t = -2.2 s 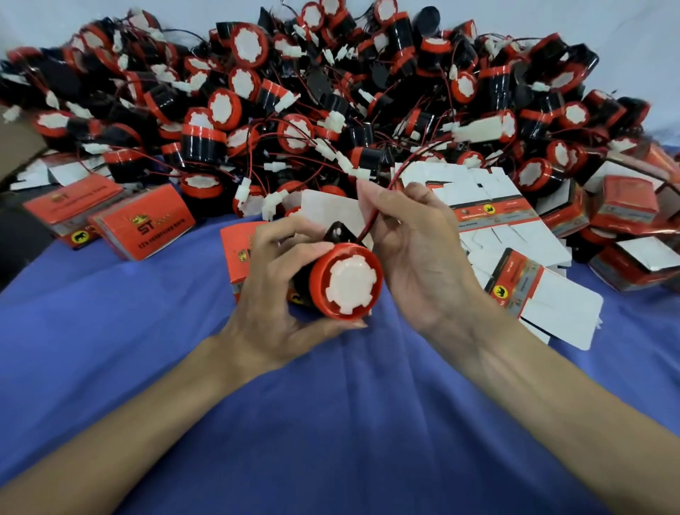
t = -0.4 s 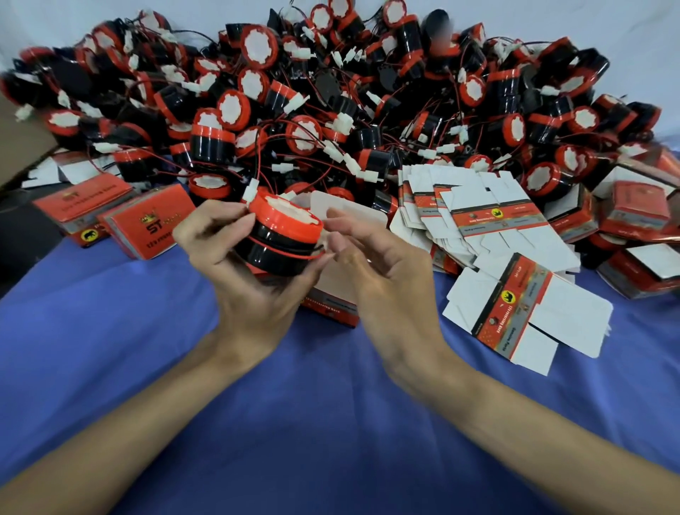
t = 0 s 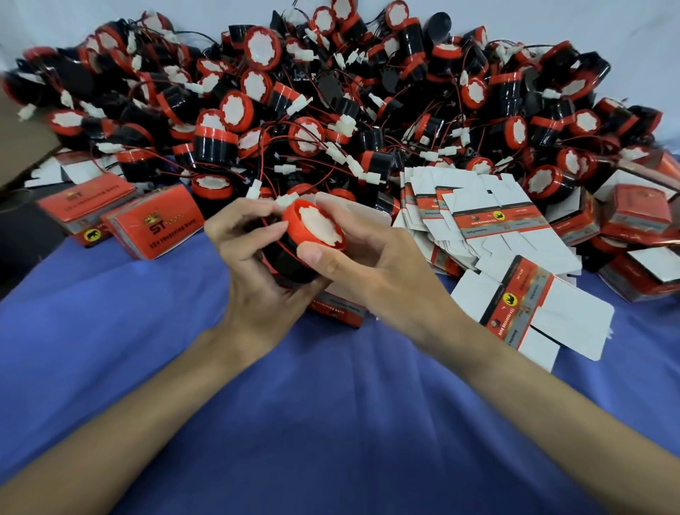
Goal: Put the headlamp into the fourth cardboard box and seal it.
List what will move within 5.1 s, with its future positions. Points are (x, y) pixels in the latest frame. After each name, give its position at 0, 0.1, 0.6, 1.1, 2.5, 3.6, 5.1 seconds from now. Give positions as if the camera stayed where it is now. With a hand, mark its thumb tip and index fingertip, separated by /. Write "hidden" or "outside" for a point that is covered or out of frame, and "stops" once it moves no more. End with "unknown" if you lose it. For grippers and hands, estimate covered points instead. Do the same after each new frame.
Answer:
red and black round headlamp: (303, 240) (309, 244) (340, 237) (341, 244) (340, 273) (335, 271) (326, 256)
red printed cardboard box: (338, 302) (338, 302) (342, 295) (344, 296) (342, 291) (342, 290) (338, 273)
left hand: (335, 240)/(288, 221) (336, 248)/(288, 221) (338, 281)/(313, 208) (320, 275)/(319, 226) (328, 287)/(305, 246) (340, 277)/(302, 255) (327, 249)/(314, 223)
right hand: (297, 246)/(303, 221) (298, 250)/(304, 219) (322, 239)/(338, 201) (335, 244)/(340, 208) (349, 274)/(344, 268) (360, 271)/(357, 279) (364, 253)/(357, 250)

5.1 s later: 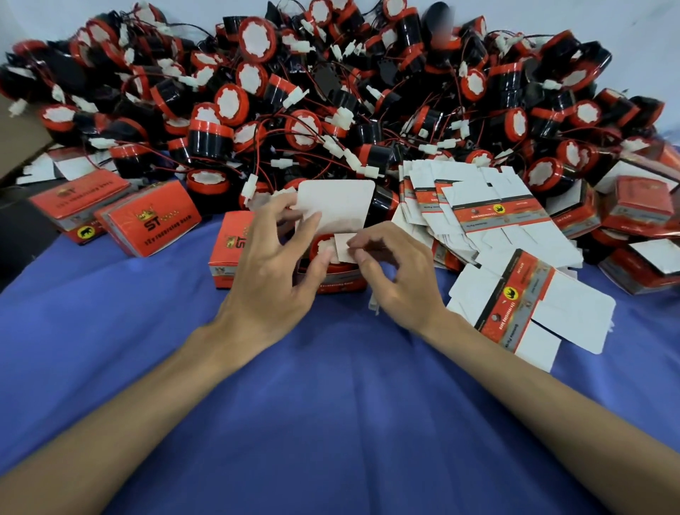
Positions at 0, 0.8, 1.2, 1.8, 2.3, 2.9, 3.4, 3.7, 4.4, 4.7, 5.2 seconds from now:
red printed cardboard box: (336, 268) (335, 267) (335, 267) (332, 265) (331, 264) (327, 266) (325, 266) (324, 265) (325, 267) (330, 265) (318, 263)
left hand: (324, 244)/(312, 218) (323, 244)/(303, 216) (331, 244)/(336, 223) (324, 251)/(334, 223) (321, 258)/(327, 222) (331, 274)/(332, 228) (316, 256)/(326, 225) (310, 261)/(319, 227) (308, 264)/(320, 238) (317, 268)/(323, 248) (324, 267)/(326, 232)
right hand: (362, 247)/(355, 244) (376, 223)/(368, 223) (365, 241)/(352, 225) (355, 249)/(352, 227) (350, 256)/(350, 232) (351, 256)/(349, 235) (349, 256)/(345, 233) (348, 256)/(345, 236) (343, 259)/(340, 243) (340, 264)/(339, 250) (381, 239)/(380, 220)

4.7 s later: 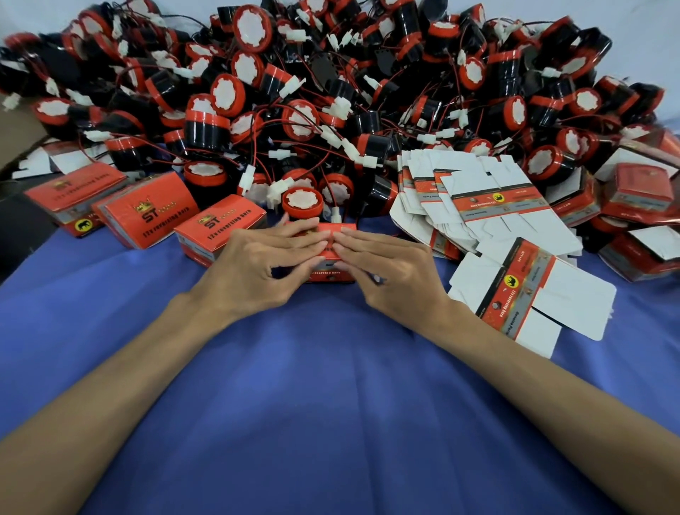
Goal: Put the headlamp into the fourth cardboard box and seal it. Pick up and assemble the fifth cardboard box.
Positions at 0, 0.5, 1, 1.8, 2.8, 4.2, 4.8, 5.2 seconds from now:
red printed cardboard box: (329, 255) (318, 250) (269, 249) (153, 246) stops
red printed cardboard box: hidden hidden hidden hidden (351, 232) (299, 195) (326, 231) (316, 227)
red printed cardboard box: (219, 228) (219, 228) (195, 225) (143, 202) stops
flat unfolded red and white carton: hidden hidden hidden (407, 224) (419, 214) stops
left hand: (317, 259)/(322, 238) (324, 257)/(325, 223) (293, 240)/(291, 245) (345, 244)/(360, 245) (339, 240)/(339, 208) (198, 191)/(210, 197) (245, 187)/(251, 169) (225, 184)/(231, 169)
right hand: (339, 255)/(339, 241) (380, 229)/(380, 210) (365, 243)/(392, 200) (348, 262)/(329, 211) (363, 229)/(351, 200) (376, 244)/(356, 244) (404, 212)/(360, 219) (372, 230)/(372, 274)

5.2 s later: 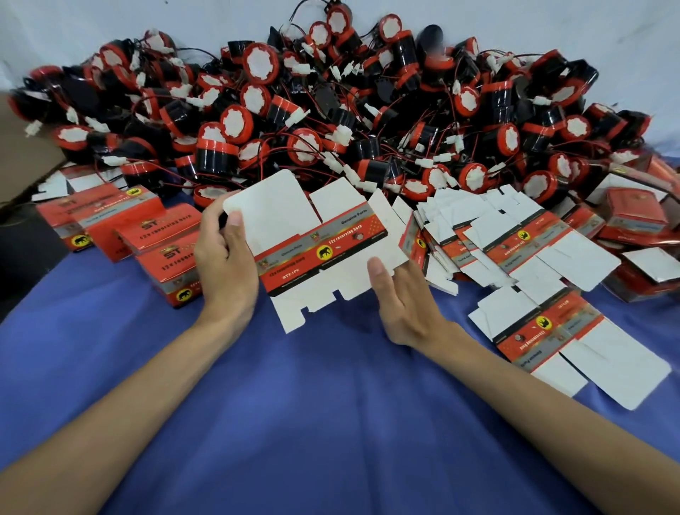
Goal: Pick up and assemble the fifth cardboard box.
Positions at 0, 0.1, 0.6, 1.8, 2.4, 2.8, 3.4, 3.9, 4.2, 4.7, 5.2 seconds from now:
red printed cardboard box: (319, 250) (326, 249) (319, 251) (330, 294) (338, 303) (355, 277) (330, 267) (342, 265) (331, 278) (304, 268) (328, 244)
left hand: (233, 209)/(240, 194) (244, 209)/(249, 196) (291, 222)/(273, 197) (330, 259)/(306, 285) (356, 284)/(310, 286) (398, 306)/(334, 262) (354, 274)/(292, 189) (317, 241)/(302, 195) (319, 244)/(312, 207) (315, 268)/(309, 240) (224, 242)/(329, 233)
right hand: (372, 253)/(372, 294) (379, 248)/(355, 276) (360, 251)/(343, 243) (350, 262)/(326, 268) (350, 282)/(331, 254) (389, 243)/(393, 195) (361, 251)/(363, 213) (386, 237)/(382, 201) (374, 255)/(380, 205) (314, 342)/(324, 233) (352, 246)/(366, 200)

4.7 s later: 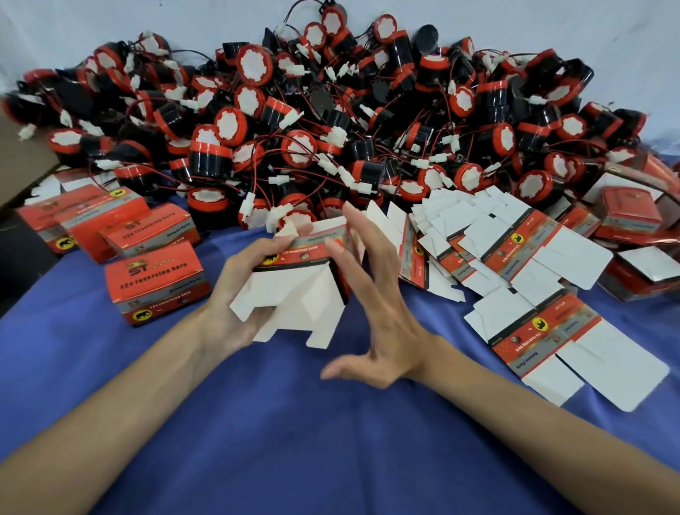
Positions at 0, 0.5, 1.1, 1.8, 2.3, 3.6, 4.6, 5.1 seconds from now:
red printed cardboard box: (297, 271) (320, 247) (335, 266) (316, 271) (325, 267) (316, 282) (318, 272) (320, 277)
left hand: (308, 271)/(302, 243) (214, 247)/(321, 235) (311, 256)/(313, 241) (296, 262)/(305, 228) (301, 271)/(322, 217) (291, 273)/(319, 239) (319, 269)/(314, 235) (322, 268)/(319, 239)
right hand: (306, 347)/(316, 236) (344, 249)/(357, 203) (354, 266)/(358, 234) (339, 272)/(355, 262) (351, 259)/(333, 246) (326, 281)/(319, 268) (327, 269)/(337, 236) (329, 267)/(342, 240)

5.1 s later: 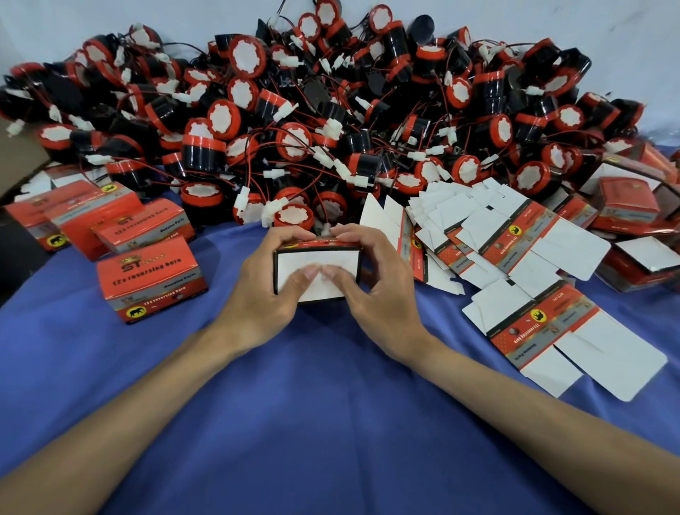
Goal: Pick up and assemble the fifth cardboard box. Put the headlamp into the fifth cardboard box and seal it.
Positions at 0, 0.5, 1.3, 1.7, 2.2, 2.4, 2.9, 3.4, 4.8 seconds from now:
red printed cardboard box: (317, 271) (316, 269) (316, 277) (312, 275) (297, 255) (294, 246) (290, 253) (288, 262) (318, 235)
red and black round headlamp: hidden hidden hidden hidden hidden hidden hidden (333, 202) (324, 284)
left hand: (318, 261)/(314, 232) (316, 263)/(307, 225) (311, 245)/(298, 209) (290, 227)/(288, 214) (314, 258)/(296, 208) (275, 227)/(256, 189) (264, 267)/(264, 207) (283, 265)/(255, 205) (276, 242)/(273, 198)
right hand: (326, 261)/(338, 233) (332, 259)/(341, 237) (307, 285)/(314, 249) (303, 297)/(319, 249) (326, 277)/(311, 252) (342, 256)/(333, 226) (330, 219)/(320, 201) (305, 243)/(305, 202) (316, 300)/(323, 237)

